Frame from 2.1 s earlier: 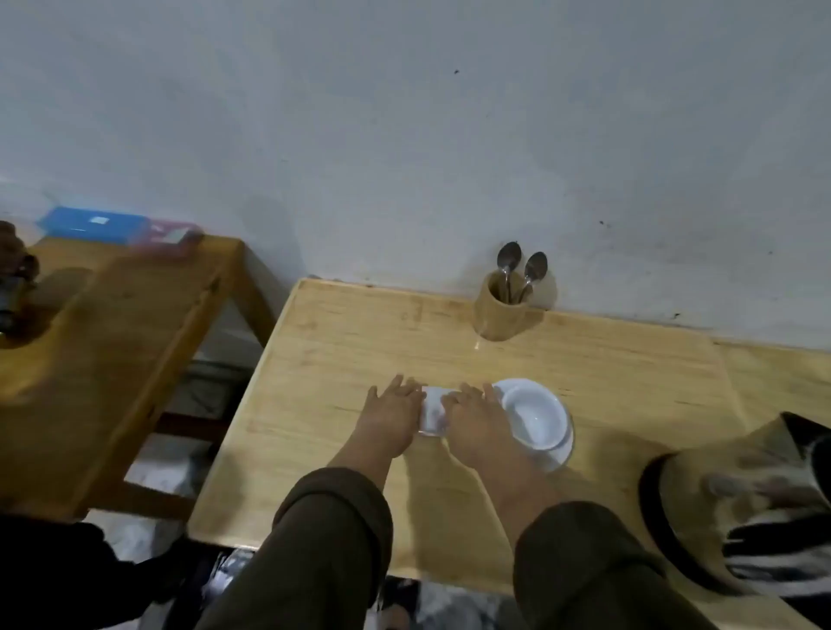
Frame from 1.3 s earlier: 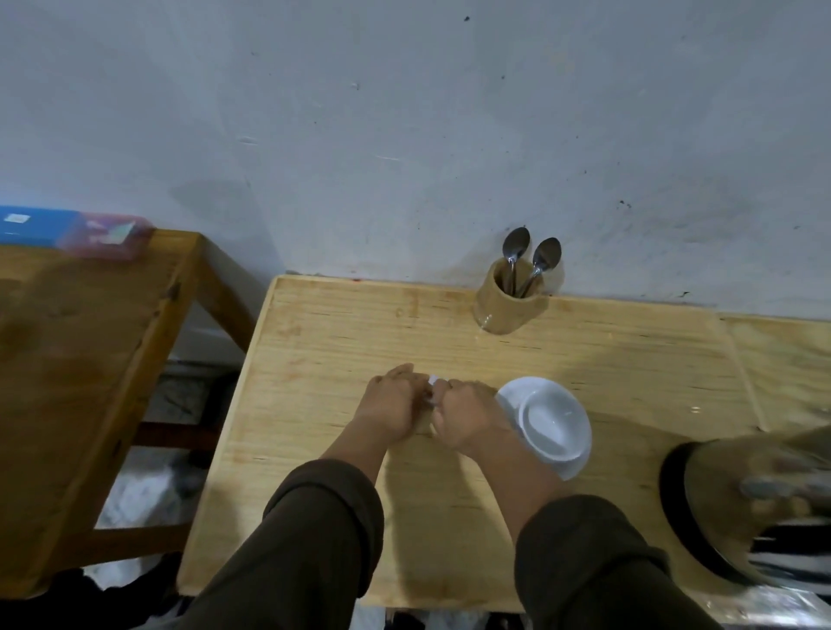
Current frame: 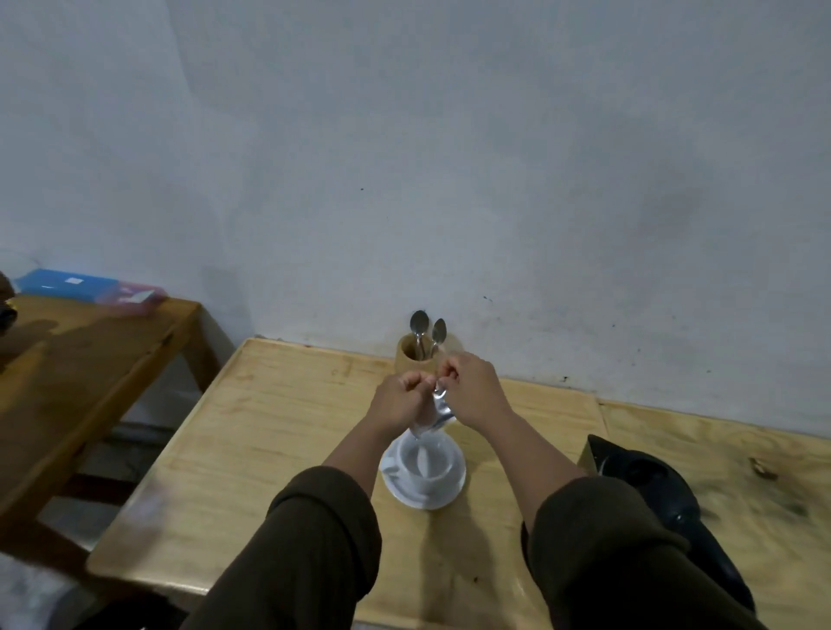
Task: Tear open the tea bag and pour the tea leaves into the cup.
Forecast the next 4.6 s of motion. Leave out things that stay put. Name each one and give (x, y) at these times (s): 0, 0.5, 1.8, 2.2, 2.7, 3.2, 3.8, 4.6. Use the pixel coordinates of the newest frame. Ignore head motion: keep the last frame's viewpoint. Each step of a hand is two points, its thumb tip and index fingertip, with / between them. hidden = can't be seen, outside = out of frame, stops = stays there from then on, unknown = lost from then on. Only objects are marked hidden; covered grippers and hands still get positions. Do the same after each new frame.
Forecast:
silver foil tea packet: (434, 412) (429, 424) (420, 456) (422, 448) (429, 445) (428, 443) (423, 438) (404, 406)
left hand: (429, 381)/(441, 388) (421, 392)/(437, 401) (413, 415)/(406, 441) (409, 403)/(401, 435) (423, 408)/(410, 442) (426, 406)/(416, 442) (423, 402)/(421, 431) (382, 419)/(382, 407)
right hand: (448, 382)/(443, 383) (445, 404)/(436, 411) (436, 455)/(433, 449) (437, 440)/(435, 443) (439, 441)/(446, 453) (441, 441)/(446, 449) (438, 440)/(435, 449) (413, 418)/(420, 412)

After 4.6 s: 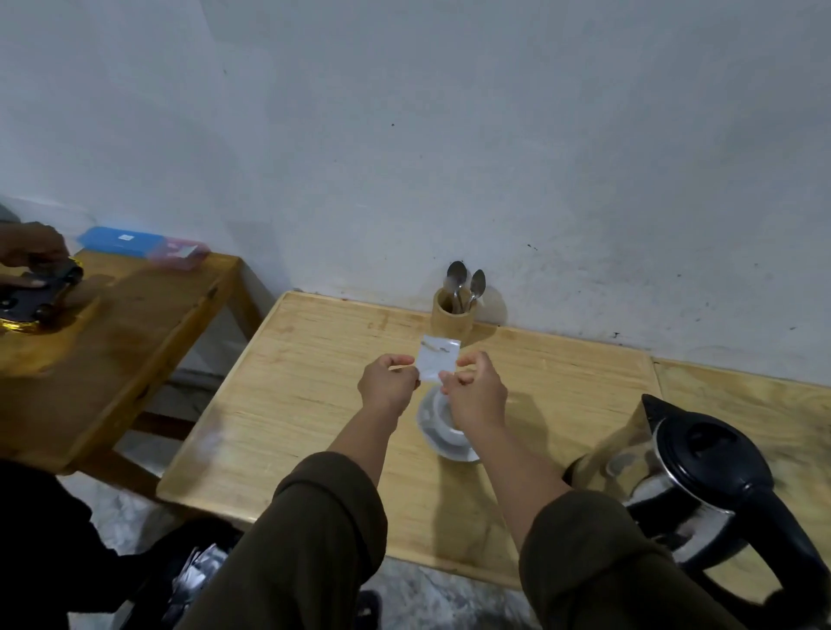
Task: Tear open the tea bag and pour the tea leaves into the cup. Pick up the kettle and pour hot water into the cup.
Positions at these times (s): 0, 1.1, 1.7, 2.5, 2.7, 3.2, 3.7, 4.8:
silver foil tea packet: (438, 360) (385, 405) stops
steel kettle with black handle: (682, 494) (682, 494) (682, 494) (640, 474) (638, 470) (598, 465) (564, 467) (560, 478)
left hand: (414, 372)/(415, 361) (355, 406)/(363, 411) (429, 499)/(425, 486) (493, 572)/(478, 552) (487, 565)/(473, 548) (434, 497)/(415, 478) (422, 410)/(418, 435) (432, 413)/(427, 424)
right hand: (445, 372)/(453, 366) (392, 422)/(387, 416) (501, 449)/(502, 428) (770, 585)/(775, 562) (768, 575)/(762, 547) (710, 498)/(698, 462) (619, 452)/(614, 429) (597, 439)/(594, 432)

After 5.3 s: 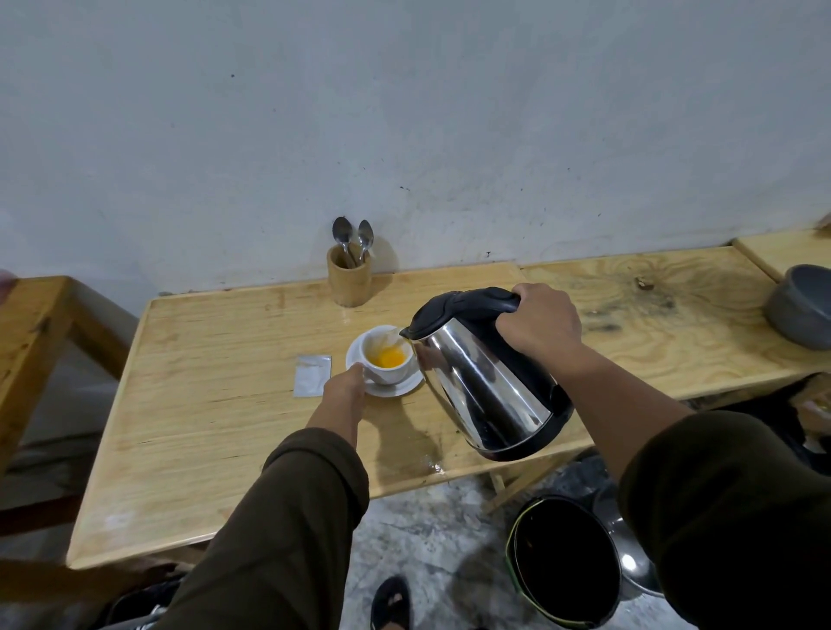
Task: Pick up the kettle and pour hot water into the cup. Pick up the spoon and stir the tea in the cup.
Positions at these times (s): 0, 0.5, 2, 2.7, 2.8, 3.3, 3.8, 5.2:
steel kettle with black handle: (487, 373) (487, 373) (527, 350) (578, 337) (577, 337) (578, 349) (569, 355) (574, 341)
left hand: (361, 362)/(356, 377) (362, 362)/(355, 377) (391, 406)/(383, 407) (458, 443)/(428, 416) (458, 443)/(428, 417) (459, 444)/(428, 415) (459, 446)/(428, 414) (333, 414)/(321, 408)
right hand: (514, 318)/(509, 312) (515, 317)/(509, 311) (596, 340)/(589, 314) (641, 353)/(635, 331) (639, 353)/(634, 332) (638, 363)/(645, 343) (631, 371)/(633, 349) (431, 328)/(425, 338)

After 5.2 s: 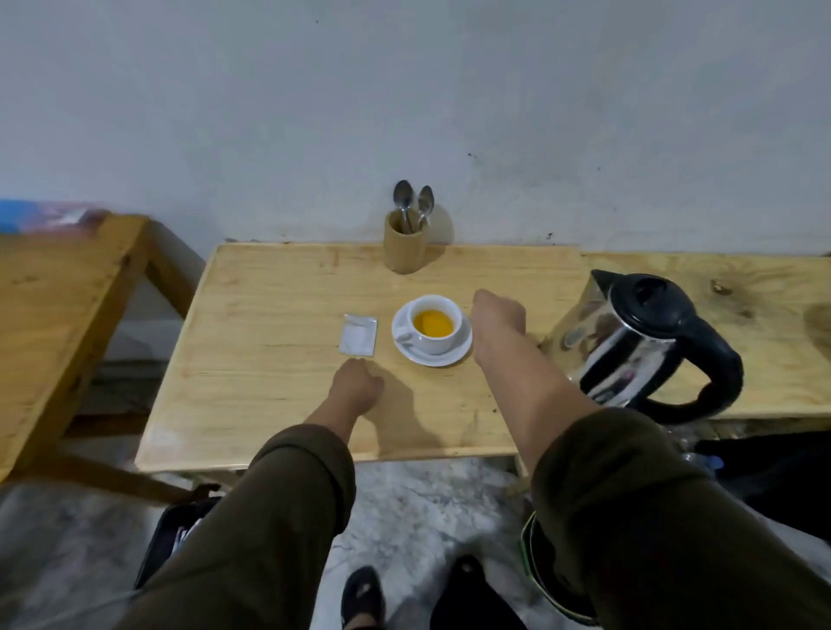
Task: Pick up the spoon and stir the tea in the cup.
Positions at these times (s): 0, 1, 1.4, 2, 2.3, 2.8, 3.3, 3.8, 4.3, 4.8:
long metal spoon: (422, 217) (418, 215) (420, 182) (454, 302) (450, 325) (448, 322) (445, 304) (443, 311) (434, 309) (434, 303)
left hand: (373, 374)/(361, 368) (388, 360)/(371, 352) (388, 345)/(382, 346) (390, 346)/(381, 350) (399, 337)/(395, 352) (393, 328)/(388, 344) (388, 330)/(380, 335) (386, 329)/(378, 328) (395, 329)/(388, 345) (393, 326)/(388, 350)
right hand: (482, 301)/(474, 310) (425, 205)/(421, 209) (437, 158)/(434, 162) (442, 297)/(451, 308) (455, 322)/(458, 313) (467, 325)/(467, 320) (448, 296)/(443, 297) (448, 290)/(439, 299) (441, 288)/(435, 298) (442, 291)/(431, 298)

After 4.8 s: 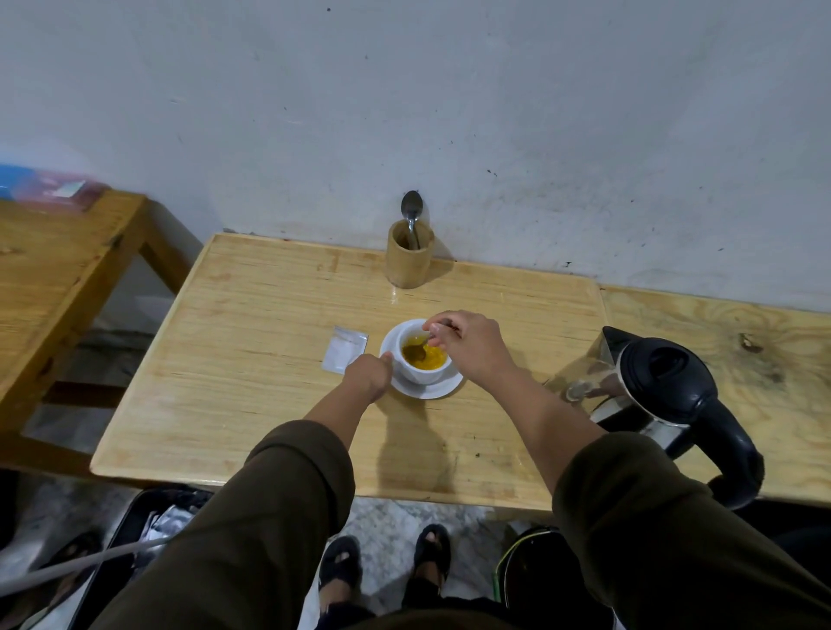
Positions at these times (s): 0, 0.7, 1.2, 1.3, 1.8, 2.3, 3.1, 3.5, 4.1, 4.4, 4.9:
long metal spoon: (427, 336) (437, 341) (436, 343) (440, 335) (438, 334) (439, 337) (426, 335) (433, 331) (429, 332) (431, 348) (451, 387)
right hand: (438, 326)/(425, 331) (439, 321)/(429, 332) (443, 320)/(429, 331) (447, 320)/(432, 328) (443, 318)/(430, 329) (442, 317)/(431, 328) (433, 323)/(421, 330) (436, 318)/(425, 323) (433, 323)/(422, 323) (431, 341)/(421, 337) (455, 402)/(457, 419)

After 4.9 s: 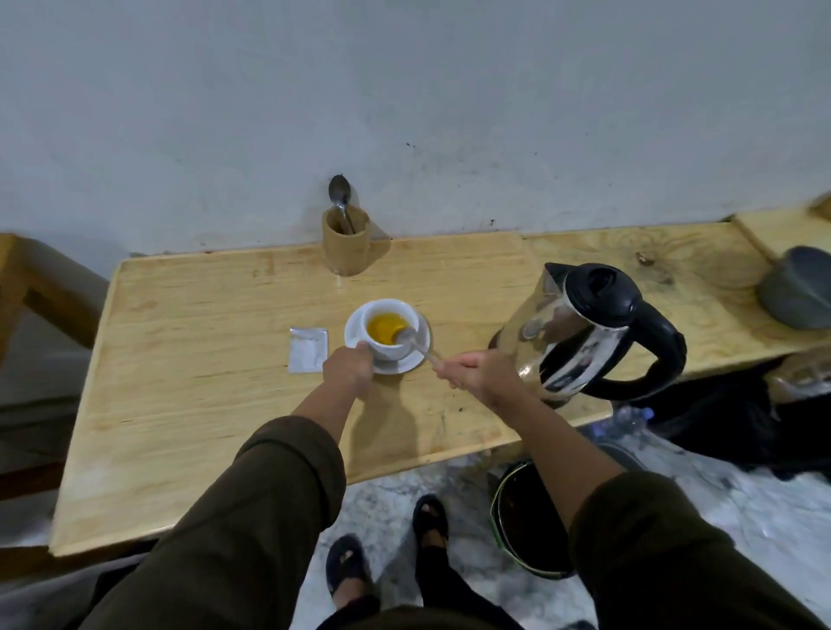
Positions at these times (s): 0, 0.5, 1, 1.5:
long metal spoon: (427, 353) (429, 370) (453, 346) (446, 347)
left hand: (354, 345)/(352, 358) (361, 359)/(352, 367) (369, 364)/(351, 358) (368, 366)/(347, 357)
right hand: (436, 365)/(440, 381) (432, 401)/(439, 390) (453, 373)/(459, 367) (455, 366)/(463, 369)

